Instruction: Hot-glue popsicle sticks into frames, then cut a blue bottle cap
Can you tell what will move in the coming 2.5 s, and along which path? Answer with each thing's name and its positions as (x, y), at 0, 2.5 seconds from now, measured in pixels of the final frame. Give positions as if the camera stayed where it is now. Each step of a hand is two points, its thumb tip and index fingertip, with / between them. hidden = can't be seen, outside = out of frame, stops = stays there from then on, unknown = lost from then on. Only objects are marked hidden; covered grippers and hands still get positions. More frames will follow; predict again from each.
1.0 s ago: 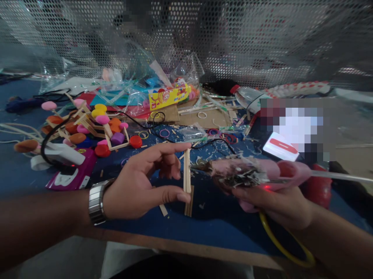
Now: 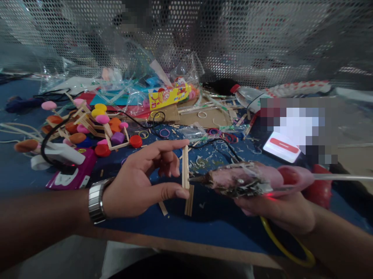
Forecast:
pink hot glue gun: (258, 180) (149, 148)
glued wooden stick panel: (185, 167) (54, 146)
left hand: (193, 196)/(194, 144) (60, 172)/(64, 112)
right hand: (223, 200)/(217, 183) (154, 166)/(142, 156)

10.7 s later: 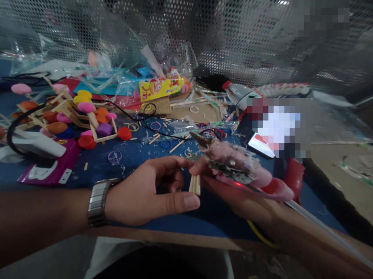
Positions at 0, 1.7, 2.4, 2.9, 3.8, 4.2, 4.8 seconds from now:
pink hot glue gun: (242, 169) (235, 162) (237, 154) (232, 152) (230, 160) (231, 162) (236, 151)
glued wooden stick panel: (195, 184) (190, 178) (198, 181) (198, 185) (197, 179) (196, 177) (189, 179)
left hand: (207, 209)/(197, 177) (201, 201)/(194, 158) (203, 208)/(202, 157) (206, 213)/(202, 161) (203, 203)/(198, 159) (203, 200)/(196, 155) (194, 201)/(188, 162)
right hand: (193, 179)/(190, 172) (191, 185)/(189, 147) (198, 164)/(203, 165) (200, 164)/(201, 172) (196, 182)/(192, 191) (196, 192)/(186, 194) (207, 157)/(208, 162)

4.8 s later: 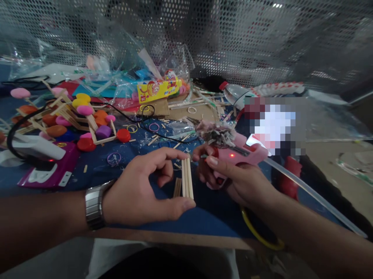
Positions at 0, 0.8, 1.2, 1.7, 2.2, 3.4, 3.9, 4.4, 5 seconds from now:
pink hot glue gun: (232, 150) (221, 147) (218, 148) (219, 126) (196, 123) (225, 113) (218, 146) (194, 179) (204, 155)
glued wooden stick panel: (187, 179) (184, 180) (174, 168) (172, 167) (175, 179) (176, 169) (168, 153) (166, 183) (163, 177)
left hand: (193, 200)/(186, 162) (184, 197)/(184, 168) (172, 183)/(172, 167) (171, 182)/(174, 158) (172, 195)/(178, 169) (185, 183)/(173, 162) (173, 176)/(175, 136) (171, 206)/(182, 163) (161, 186)/(166, 150)
right hand: (204, 157)/(206, 161) (195, 158)/(195, 145) (189, 170)/(186, 143) (204, 138)/(206, 137) (184, 129)/(187, 132) (193, 137)/(198, 124) (186, 166)/(188, 153) (181, 190)/(174, 176) (183, 173)/(185, 160)

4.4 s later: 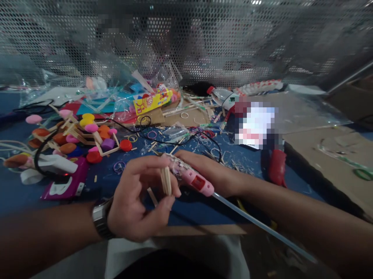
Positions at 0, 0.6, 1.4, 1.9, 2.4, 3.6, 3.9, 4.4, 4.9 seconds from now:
pink hot glue gun: (191, 177) (198, 156) (222, 136) (223, 136) (221, 138) (214, 148) (213, 150) (212, 151) (219, 147)
glued wooden stick panel: (166, 181) (163, 176) (173, 165) (168, 169) (176, 168) (176, 174) (176, 174) (175, 175) (171, 178)
glued wooden stick panel: hidden hidden (190, 164) (190, 154) (193, 163) (192, 170) stops
left hand: (173, 199)/(174, 164) (163, 184)/(163, 156) (175, 167)/(176, 172) (169, 162)/(179, 166) (175, 169)/(179, 173) (182, 175)/(183, 185) (183, 176)/(184, 185) (182, 175)/(184, 186) (188, 183)/(179, 190)
right hand: (181, 188)/(175, 176) (182, 173)/(183, 162) (194, 155)/(206, 143) (197, 151)/(206, 141) (197, 155)/(205, 144) (189, 167)/(196, 157) (187, 168)/(194, 159) (186, 168)/(193, 160) (189, 168)/(200, 156)

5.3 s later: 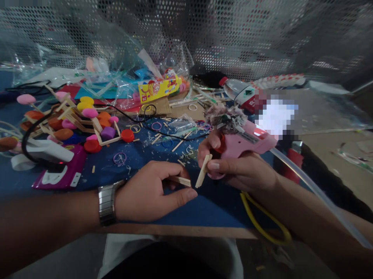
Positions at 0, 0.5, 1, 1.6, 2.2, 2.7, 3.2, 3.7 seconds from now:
pink hot glue gun: (242, 139) (228, 153) (227, 152) (234, 144) (228, 141) (227, 144) (231, 144) (237, 143)
glued wooden stick panel: (181, 181) (178, 173) (162, 161) (173, 158) (181, 165) stops
glued wooden stick panel: (203, 170) (192, 175) (186, 163) (191, 155) (196, 159) stops
left hand: (197, 192)/(187, 194) (197, 184)/(189, 182) (187, 165)/(177, 169) (188, 160)/(181, 162) (190, 165)/(190, 177) (188, 165)/(190, 177) (189, 164)/(191, 173) (187, 163)/(188, 177)
right hand: (207, 165)/(216, 147) (192, 181)/(204, 165) (194, 173)/(203, 163) (199, 156)/(207, 152) (198, 153)/(205, 149) (199, 154)/(205, 152) (198, 158)/(198, 148) (201, 159)/(207, 155)

